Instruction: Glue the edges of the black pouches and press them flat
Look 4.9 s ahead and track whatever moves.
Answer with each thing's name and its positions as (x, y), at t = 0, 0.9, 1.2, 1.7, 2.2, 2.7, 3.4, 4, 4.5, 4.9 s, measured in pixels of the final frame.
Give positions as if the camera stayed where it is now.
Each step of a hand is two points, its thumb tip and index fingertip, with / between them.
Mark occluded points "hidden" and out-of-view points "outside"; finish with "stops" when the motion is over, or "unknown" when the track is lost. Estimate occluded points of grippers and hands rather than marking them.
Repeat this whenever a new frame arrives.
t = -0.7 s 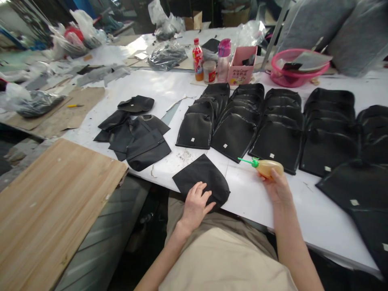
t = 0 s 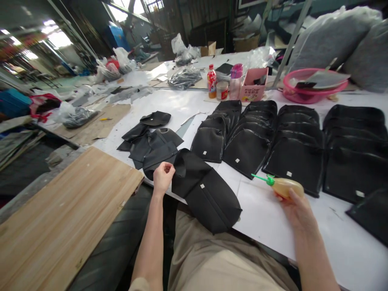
black pouch with white label: (207, 194) (202, 198) (226, 224) (271, 233) (272, 219) (270, 219) stops
glue bottle with green nozzle: (287, 188) (289, 188) (304, 189) (375, 253) (377, 249) (359, 229) (356, 225) stops
left hand: (173, 167)/(172, 168) (186, 186)/(187, 186) (219, 199)/(212, 191) (267, 200)/(264, 198) (278, 198)/(282, 192) (286, 216)/(286, 198) stops
right hand: (287, 188)/(283, 182) (292, 188)/(285, 183) (311, 191)/(300, 185) (382, 255)/(369, 239) (366, 250)/outside (346, 227)/(369, 219) (343, 222)/(361, 210) (343, 221)/(361, 209) (344, 223)/(363, 212) (345, 222)/(363, 212)

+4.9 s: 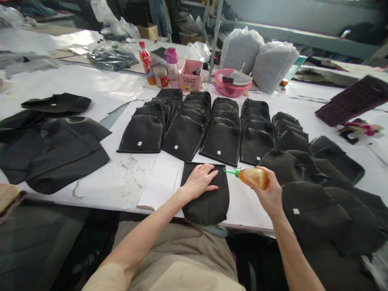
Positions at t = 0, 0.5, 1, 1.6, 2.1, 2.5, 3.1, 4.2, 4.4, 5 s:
glue bottle with green nozzle: (253, 178) (258, 189) (261, 201) (265, 215) (266, 224) (265, 232) (263, 230) (272, 231) (275, 232) (273, 235)
left hand: (217, 187)/(217, 172) (217, 187)/(217, 172) (216, 186)/(217, 172) (216, 189)/(221, 180) (221, 217)/(222, 208) (221, 214)/(222, 207) (220, 211)/(224, 207) (231, 201)/(226, 197) (230, 200)/(226, 195) (230, 196)/(227, 191)
right hand: (247, 178)/(256, 168) (251, 190)/(261, 178) (254, 202)/(265, 188) (257, 216)/(267, 202) (259, 226)/(269, 210) (258, 235)/(268, 217) (257, 231)/(265, 216) (264, 231)/(279, 220) (265, 232)/(284, 223) (265, 234)/(280, 222)

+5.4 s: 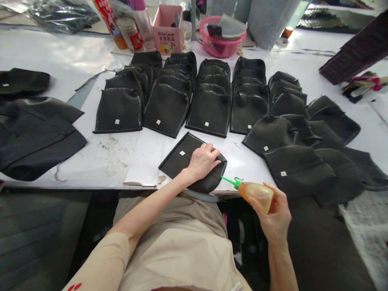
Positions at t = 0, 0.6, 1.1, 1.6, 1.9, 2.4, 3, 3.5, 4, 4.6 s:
glue bottle with green nozzle: (256, 196) (252, 198) (247, 199) (241, 200) (242, 200) (259, 203) (253, 208) (253, 207) (242, 208) (232, 207)
left hand: (219, 162)/(215, 157) (218, 158)/(216, 150) (208, 177)/(212, 169) (208, 176)/(212, 169) (208, 176)/(212, 169) (221, 168)/(217, 161) stops
right hand: (248, 197)/(264, 184) (244, 200)/(259, 187) (240, 201)/(254, 187) (234, 201)/(248, 188) (236, 202)/(248, 188) (250, 203)/(269, 192) (244, 208)/(262, 197) (243, 206)/(262, 196) (234, 210)/(251, 197) (224, 209)/(240, 195)

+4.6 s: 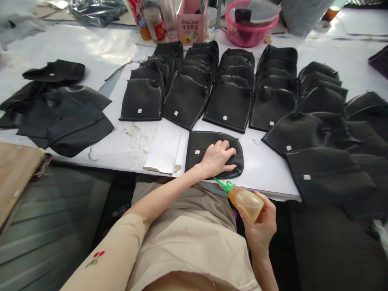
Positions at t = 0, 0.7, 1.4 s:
glue bottle with green nozzle: (246, 204) (232, 199) (218, 193)
left hand: (234, 166)/(232, 156) (207, 150)/(207, 148) (189, 155)/(185, 159)
right hand: (238, 204)/(256, 193) (223, 203)/(239, 189) (211, 197)/(224, 182)

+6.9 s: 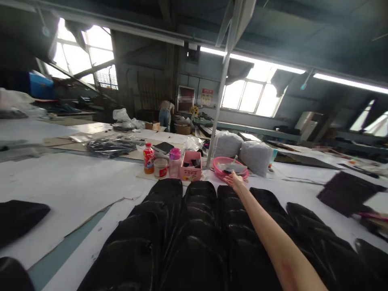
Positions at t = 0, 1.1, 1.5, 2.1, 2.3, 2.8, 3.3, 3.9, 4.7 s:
black smartphone: (226, 171) outside hidden hidden hidden hidden hidden hidden hidden
right hand: (236, 165)/(233, 166) outside unknown

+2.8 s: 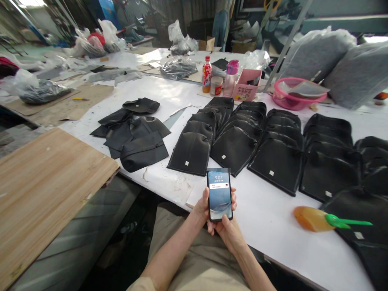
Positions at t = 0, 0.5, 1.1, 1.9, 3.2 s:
right hand: (223, 215)/(212, 206) (223, 216)/(210, 209) (223, 215)/(212, 204) (224, 215)/(210, 208) (245, 224)/(239, 218)

